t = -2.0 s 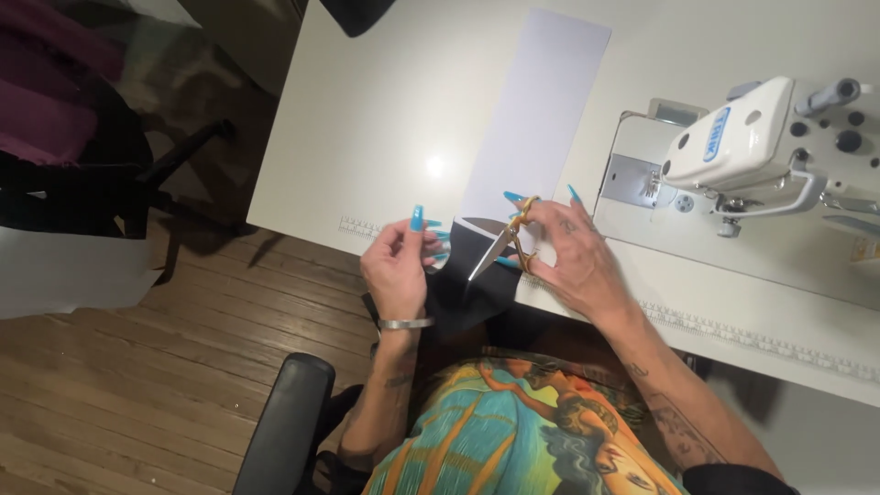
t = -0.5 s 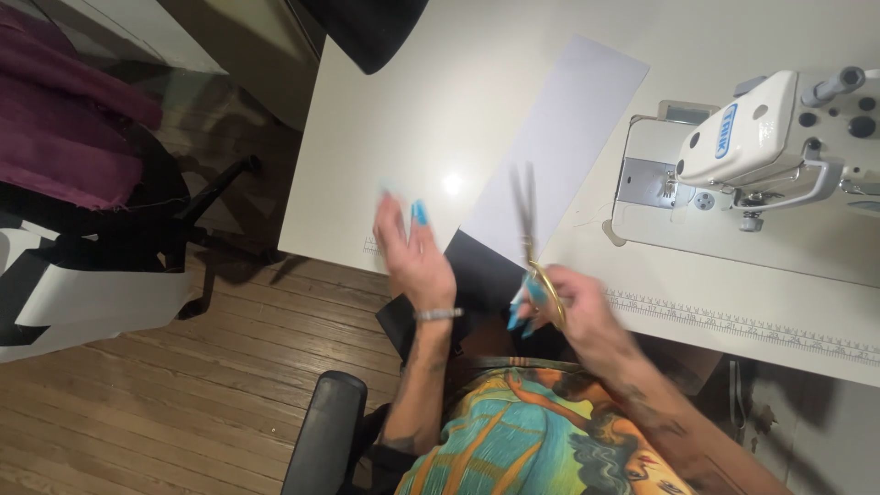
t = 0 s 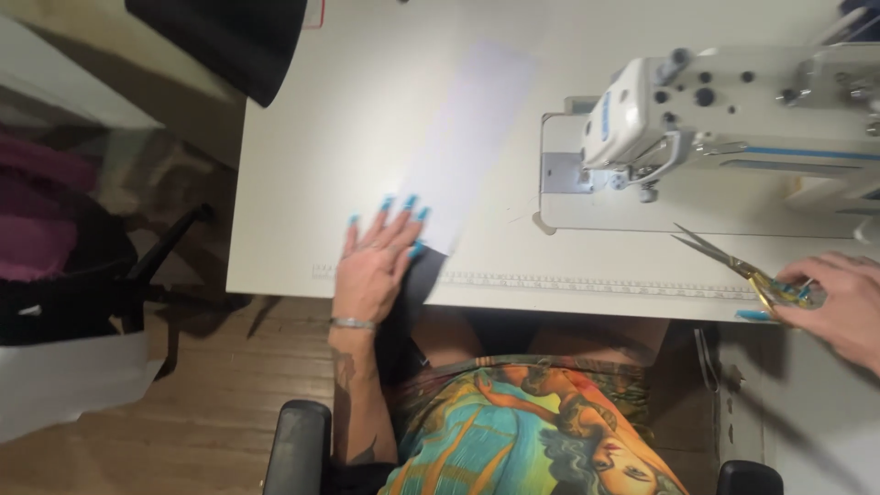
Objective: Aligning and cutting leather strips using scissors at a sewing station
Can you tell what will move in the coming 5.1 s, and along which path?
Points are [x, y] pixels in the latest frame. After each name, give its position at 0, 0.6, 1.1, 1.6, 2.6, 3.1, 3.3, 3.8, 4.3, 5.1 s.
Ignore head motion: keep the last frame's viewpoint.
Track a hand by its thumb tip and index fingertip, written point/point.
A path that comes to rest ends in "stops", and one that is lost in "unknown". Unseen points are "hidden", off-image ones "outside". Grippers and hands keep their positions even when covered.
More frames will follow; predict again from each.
black and white leather strip: [404, 309] [435, 297] [474, 283] [479, 256] [468, 215] [475, 208] [473, 209] [472, 204] stops
left hand: [417, 247]/[427, 209] [407, 202]/[398, 180] [391, 221]/[388, 194] [361, 210]/[341, 184] [545, 239]/[559, 202] [570, 246]/[588, 207] [569, 247]/[585, 207] [571, 244]/[581, 202] [569, 241]/[581, 200] [566, 237]/[577, 197]
right hand: [773, 309]/[779, 283] [515, 387]/[514, 340] [537, 310]/[526, 298] [660, 327]/[648, 308] [617, 266]/[606, 221] [612, 258]/[605, 215] [599, 252]/[592, 222] [614, 245]/[610, 223] [614, 240]/[596, 211] [614, 238]/[597, 206]

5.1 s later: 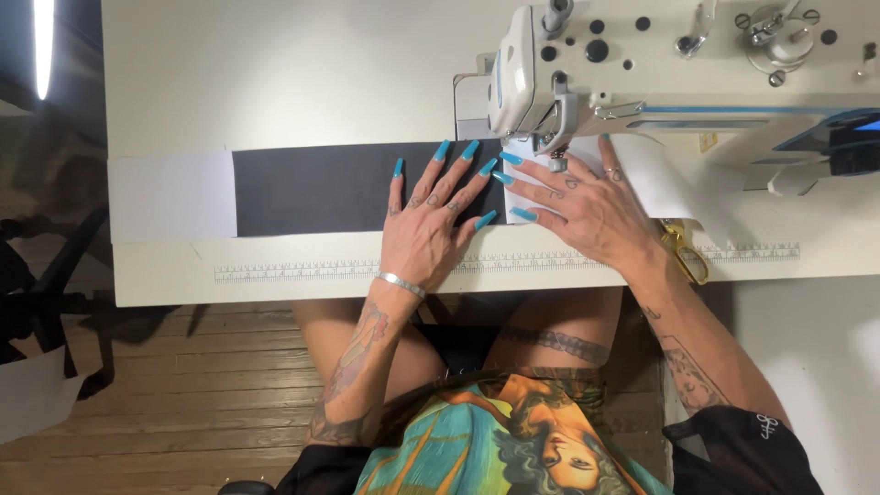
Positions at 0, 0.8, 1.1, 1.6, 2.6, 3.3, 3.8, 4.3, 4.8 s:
black and white leather strip: [369, 187] [370, 187] [371, 196] [374, 202] stops
right hand: [528, 214]/[511, 180] [530, 214]/[513, 185] [540, 221]/[525, 193] [542, 224]/[525, 197] stops

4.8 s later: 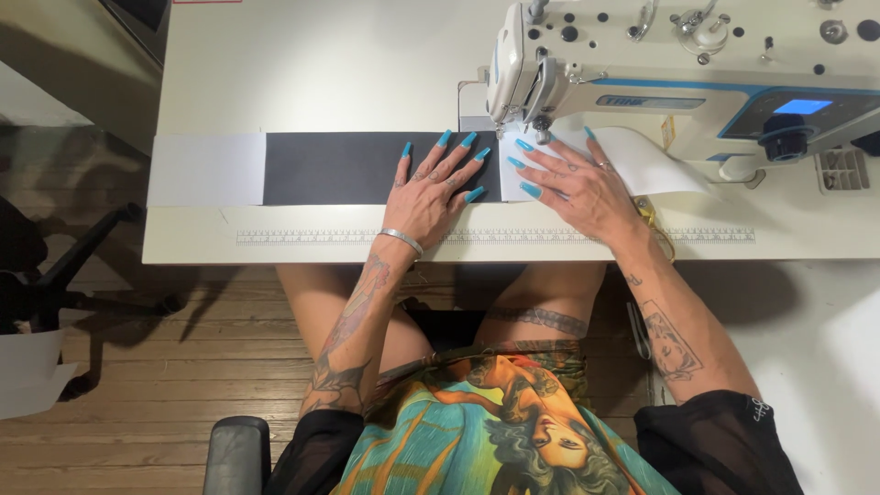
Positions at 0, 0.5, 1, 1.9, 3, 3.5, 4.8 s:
gold-handled scissors: [642, 209] [642, 209] [642, 209] [642, 209] [642, 209] [642, 209] [660, 205]
black and white leather strip: [382, 168] [378, 172] [380, 179] [382, 172] [373, 118] [378, 106] [387, 98]
left hand: [470, 193]/[484, 157] [453, 181]/[466, 146] [430, 181]/[442, 149] [424, 175]/[436, 142] [411, 121]/[426, 91] [414, 102]/[423, 73] [474, 42]/[497, 27]
right hand: [530, 188]/[519, 170] [535, 194]/[528, 171] [537, 202]/[541, 169] [538, 195]/[540, 162] [526, 145]/[546, 139] [546, 119]/[564, 113] [667, 235]/[691, 219]

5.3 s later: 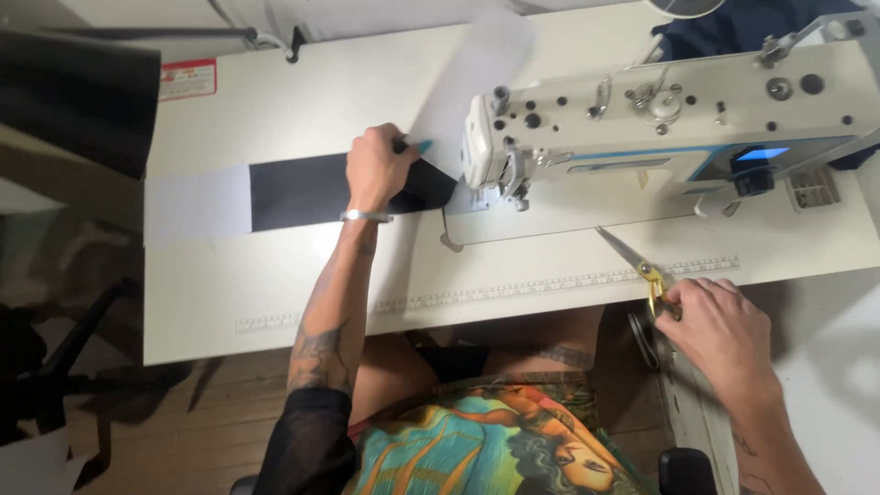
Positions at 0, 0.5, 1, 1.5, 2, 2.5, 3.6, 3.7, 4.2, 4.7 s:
gold-handled scissors: [649, 274] [490, 315] [446, 251] [444, 246] [464, 291] [429, 305] [414, 259] [411, 267] [517, 304] [530, 270]
black and white leather strip: [351, 188] [343, 255] [343, 256] [343, 257] [339, 299] [333, 304] [353, 304] [352, 303] [326, 295] [324, 291]
left hand: [418, 149]/[402, 157] [373, 247]/[368, 280] [369, 245]/[370, 263] [368, 250]/[369, 273] [367, 306]/[365, 338] [354, 325]/[355, 347] [382, 291]/[373, 316] [364, 281]/[359, 307] [387, 230]/[372, 255] [405, 210]/[404, 219]
right hand: [668, 317]/[670, 307] [503, 338]/[497, 349] [450, 266]/[464, 284] [449, 270]/[464, 286] [481, 304]/[485, 334] [434, 329]/[450, 339] [408, 322]/[405, 245] [399, 323]/[408, 278] [512, 351]/[510, 289] [553, 314]/[575, 302]

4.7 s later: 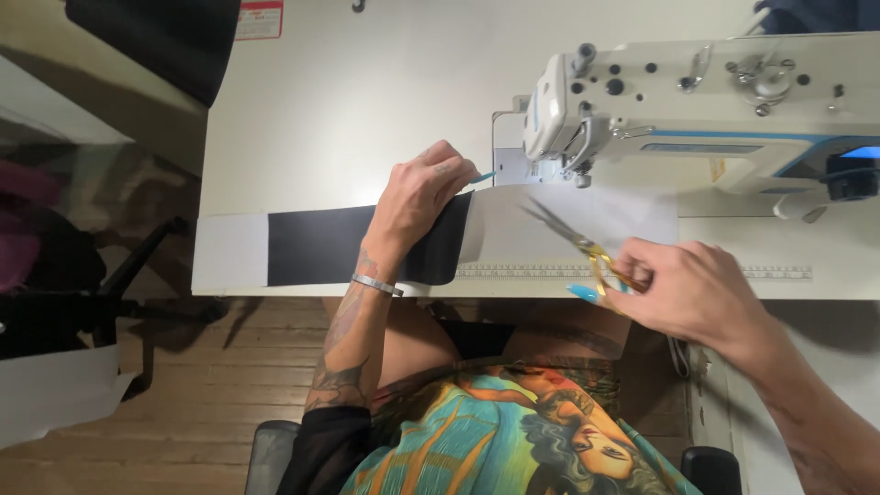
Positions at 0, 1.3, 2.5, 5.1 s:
gold-handled scissors: [588, 249] [582, 245] [628, 308] [738, 213]
black and white leather strip: [371, 245] [373, 251] [516, 251] [376, 315]
left hand: [467, 169]/[464, 179] [471, 160]/[475, 168] [375, 312]/[361, 310] [251, 367]/[244, 366]
right hand: [608, 296]/[634, 287] [587, 284]/[616, 275] [639, 378]/[648, 351] [753, 240]/[758, 227]

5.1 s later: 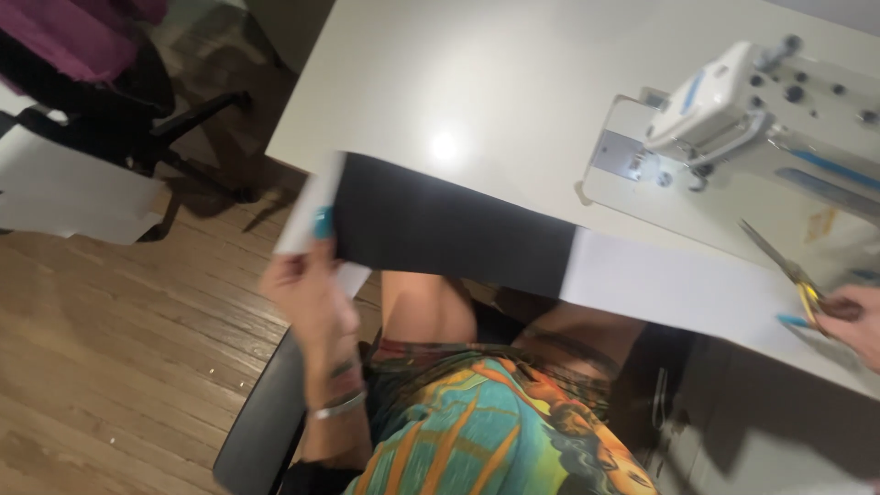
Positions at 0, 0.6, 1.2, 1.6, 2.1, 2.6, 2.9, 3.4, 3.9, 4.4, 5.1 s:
gold-handled scissors: [803, 286] [765, 286] [771, 285] [771, 285] [771, 285] [771, 285] [771, 285] [783, 305] [658, 368] [555, 347] [548, 356]
black and white leather strip: [454, 230] outside outside [416, 372] [449, 383] [478, 385] [488, 397] [455, 440] stops
left hand: [322, 230]/[314, 227] [345, 462]/[357, 456] outside [287, 331]/[281, 328] [564, 379]/[522, 360] [568, 336]/[566, 338] [554, 323]/[551, 337] [544, 316]/[545, 325] [561, 330]/[564, 332] [574, 384]/[578, 383] [575, 391]/[579, 387]
right hand: [805, 318]/[814, 308] [773, 309]/[794, 301] [465, 475]/[457, 465] [635, 400]/[625, 398] [631, 415]/[631, 408] [641, 417]/[643, 415] [789, 350]/[789, 340] [797, 358]/[815, 340] [666, 436]/[689, 402] [579, 398]/[594, 350] [581, 398]/[596, 359]

